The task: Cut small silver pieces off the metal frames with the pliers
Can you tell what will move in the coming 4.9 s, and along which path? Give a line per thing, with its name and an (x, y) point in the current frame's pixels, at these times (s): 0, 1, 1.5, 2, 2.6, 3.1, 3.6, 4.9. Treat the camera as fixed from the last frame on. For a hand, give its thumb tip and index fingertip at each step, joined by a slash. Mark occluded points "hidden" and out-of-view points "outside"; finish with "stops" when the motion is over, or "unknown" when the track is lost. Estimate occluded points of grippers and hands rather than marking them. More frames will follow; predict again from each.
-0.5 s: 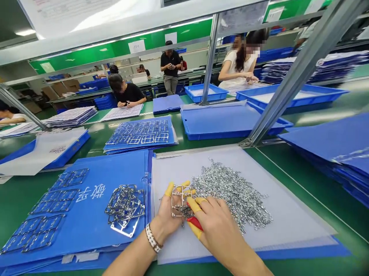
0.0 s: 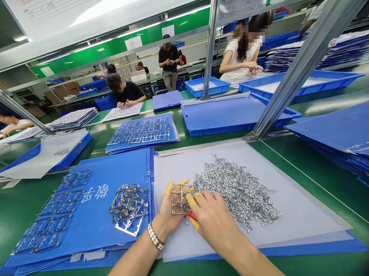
silver metal frame: (182, 199) (181, 199) (182, 200) (181, 201) (182, 201) (182, 200) (181, 199) (174, 195)
red-handled cutting pliers: (191, 214) (188, 213) (190, 202) (190, 203) (198, 204) (198, 205) (195, 213) (185, 203)
left hand: (173, 180)/(188, 180) (172, 180)/(186, 181) (173, 181)/(187, 182) (174, 181)/(188, 183) (173, 181)/(191, 188) (173, 180)/(191, 187) (172, 180)/(190, 187) (163, 183)/(173, 174)
right hand: (193, 209)/(190, 203) (194, 209)/(190, 205) (190, 198)/(188, 189) (195, 198)/(191, 191) (204, 199)/(198, 192) (204, 200)/(200, 196) (203, 210)/(198, 208) (183, 204)/(182, 193)

